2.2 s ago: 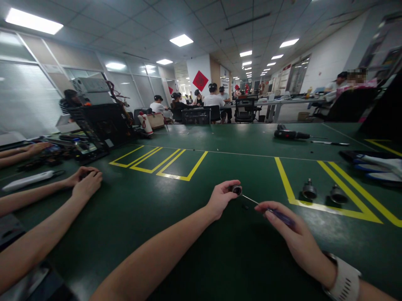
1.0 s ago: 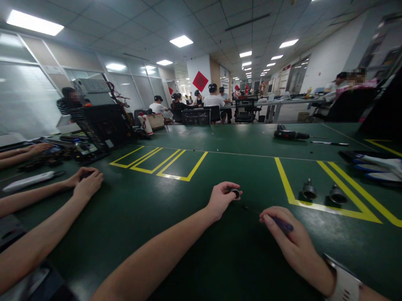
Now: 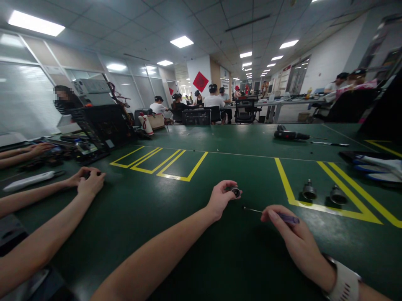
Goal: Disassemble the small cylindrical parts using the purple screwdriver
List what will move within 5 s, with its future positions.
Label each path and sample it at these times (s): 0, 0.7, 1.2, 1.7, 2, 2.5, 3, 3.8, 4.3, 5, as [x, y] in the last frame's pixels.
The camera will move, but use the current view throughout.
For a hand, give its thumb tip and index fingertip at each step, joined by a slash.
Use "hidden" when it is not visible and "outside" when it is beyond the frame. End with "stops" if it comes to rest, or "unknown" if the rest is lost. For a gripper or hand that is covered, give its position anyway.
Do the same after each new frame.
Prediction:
purple screwdriver: [275, 215] [264, 215] [264, 217] [269, 214] [267, 212] [267, 214] [272, 213] [265, 214] [264, 214] [262, 219]
small cylindrical metal part: [236, 192] [239, 196] [239, 198] [238, 194] [239, 196] [239, 195] [243, 196] [241, 199] stops
left hand: [237, 194]/[237, 185] [241, 197]/[243, 191] [240, 196]/[243, 193] [238, 195]/[240, 189] [238, 196]/[241, 190] [239, 196]/[240, 189] [244, 201]/[242, 190] [242, 199]/[243, 192] stops
right hand: [268, 211]/[261, 218] [258, 218]/[250, 208] [259, 220]/[251, 211] [262, 210]/[257, 214] [261, 210]/[256, 213] [261, 211]/[255, 212] [264, 212]/[258, 211] [260, 216]/[252, 210] [259, 216]/[250, 211] [257, 223]/[248, 213]

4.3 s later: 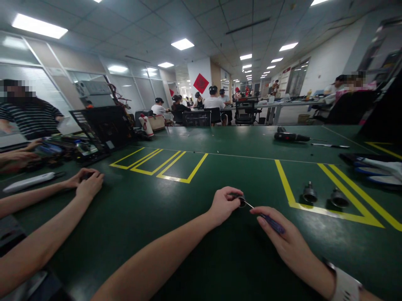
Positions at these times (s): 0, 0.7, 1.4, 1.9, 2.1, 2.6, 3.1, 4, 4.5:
purple screwdriver: [264, 217] [262, 222] [264, 219] [272, 209] [274, 228] [314, 191] [305, 194] [290, 226] [283, 220]
small cylindrical metal part: [241, 201] [240, 201] [237, 194] [236, 193] [244, 197] [292, 206] [238, 184] [245, 210] [245, 210]
left hand: [241, 201]/[243, 194] [241, 200]/[243, 194] [240, 200]/[241, 188] [239, 199]/[240, 189] [247, 202]/[249, 192] [294, 210]/[296, 199] [234, 177]/[240, 181] [260, 213]/[250, 213] [256, 212]/[250, 213]
right hand: [259, 219]/[250, 213] [257, 225]/[248, 216] [258, 222]/[251, 215] [267, 210]/[260, 205] [268, 236]/[253, 224] [297, 186]/[297, 183] [291, 189]/[287, 184] [277, 222]/[277, 232] [275, 211]/[271, 222]

